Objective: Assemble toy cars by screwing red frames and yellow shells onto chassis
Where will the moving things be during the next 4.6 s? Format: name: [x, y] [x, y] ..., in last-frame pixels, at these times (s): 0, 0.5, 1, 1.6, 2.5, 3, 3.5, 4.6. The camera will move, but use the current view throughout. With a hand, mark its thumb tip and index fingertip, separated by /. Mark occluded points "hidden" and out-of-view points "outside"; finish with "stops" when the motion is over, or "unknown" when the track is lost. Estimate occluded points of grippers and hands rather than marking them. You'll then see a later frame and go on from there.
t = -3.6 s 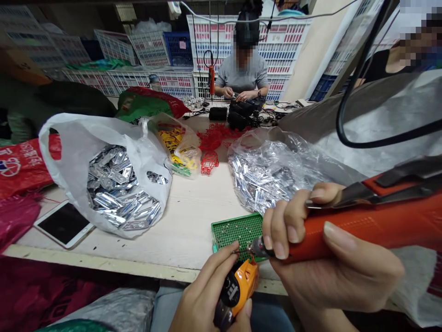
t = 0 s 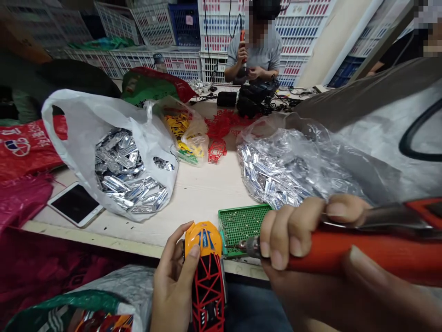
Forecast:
orange electric screwdriver: [366, 247] [320, 231] [328, 219] [300, 182] [292, 186] [279, 152] [269, 146] [346, 174]
orange toy car shell with red frame: [207, 277] [207, 276] [201, 276] [202, 269] [200, 268] [208, 264] [211, 262] [207, 264]
left hand: [202, 237]/[192, 224] [199, 238]/[191, 225] [183, 237]/[184, 226] [197, 238]/[204, 234] [195, 236]/[203, 226] [187, 238]/[202, 222] [186, 239]/[203, 224] [193, 230]/[203, 219]

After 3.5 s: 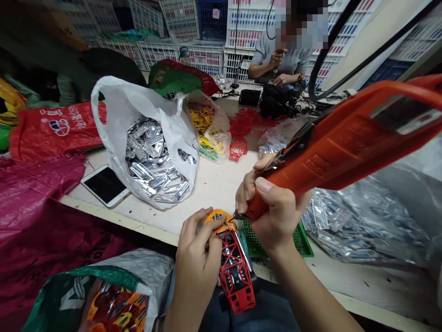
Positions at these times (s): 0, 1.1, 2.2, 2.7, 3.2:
orange electric screwdriver: [338, 150] [426, 192] outside hidden hidden
orange toy car shell with red frame: [231, 260] [227, 261] [227, 270] [226, 273] [226, 275]
left hand: [207, 234]/[224, 221] [214, 226]/[224, 216] [213, 220]/[210, 215] [198, 218]/[212, 219] [196, 220]/[212, 221]
right hand: [256, 178]/[257, 170] [348, 200]/[357, 189] [438, 232]/[430, 218] unknown

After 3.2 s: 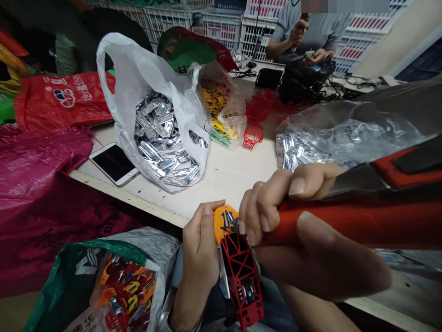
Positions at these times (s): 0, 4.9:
orange toy car shell with red frame: [239, 263] [260, 227]
left hand: [208, 206]/[224, 208] [224, 131]/[220, 126]

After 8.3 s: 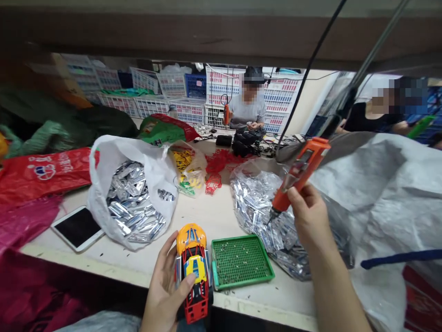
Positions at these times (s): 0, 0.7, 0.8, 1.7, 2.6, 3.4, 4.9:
orange electric screwdriver: [298, 175] [309, 219] [309, 220] [275, 225] [304, 220] [320, 234] [286, 248]
left hand: [195, 263]/[174, 233] [200, 267]/[178, 239] stops
right hand: [285, 187]/[288, 187] [274, 225]/[279, 220] [273, 225]/[278, 221] [229, 234]/[234, 227] [257, 226]/[262, 214] [280, 235]/[286, 228] [244, 247]/[252, 242]

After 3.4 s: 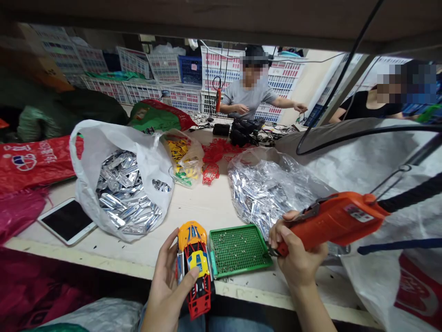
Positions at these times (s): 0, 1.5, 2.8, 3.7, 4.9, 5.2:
orange electric screwdriver: [325, 224] [306, 241] [338, 232] [299, 238] [285, 219] [282, 172]
orange toy car shell with red frame: [195, 267] [196, 267] [195, 265] [195, 264] [195, 263] [187, 255]
yellow and blue roof piece: [198, 264] [199, 263] [198, 261] [199, 259] [199, 257] [192, 245]
left hand: [198, 255]/[175, 230] [197, 258]/[178, 232] [199, 253]/[176, 229] [187, 251]/[174, 230] [186, 251]/[172, 232] [164, 251]/[159, 231]
right hand: [280, 225]/[286, 218] [244, 239]/[252, 233] [287, 229]/[294, 223] [237, 241]/[244, 230] [220, 232]/[226, 221] [248, 223]/[276, 205]

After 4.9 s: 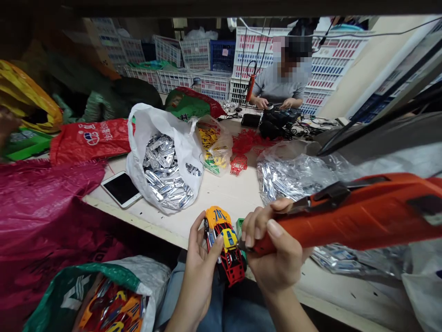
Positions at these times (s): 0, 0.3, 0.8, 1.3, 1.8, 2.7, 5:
orange electric screwdriver: [345, 218] [340, 167] [365, 146] hidden hidden hidden hidden
orange toy car shell with red frame: [225, 243] [218, 235] [230, 211] outside hidden hidden hidden
black toy car chassis: hidden [212, 248] [205, 232] [218, 224] [224, 230] [221, 227] [221, 227]
yellow and blue roof piece: [229, 239] [223, 227] [239, 217] outside hidden hidden hidden
white and green sack of car shells: [104, 297] [104, 297] [104, 297] [104, 297] [104, 297] outside [87, 319]
left hand: [220, 231]/[203, 213] [200, 227]/[192, 209] [191, 228]/[181, 213] [209, 215]/[206, 210] [210, 220]/[196, 201] outside outside
right hand: [267, 218]/[274, 209] [295, 214]/[335, 201] [222, 225]/[230, 202] outside/[48, 304] [197, 266]/[188, 245] [152, 270]/[154, 278] [150, 279]/[151, 279]

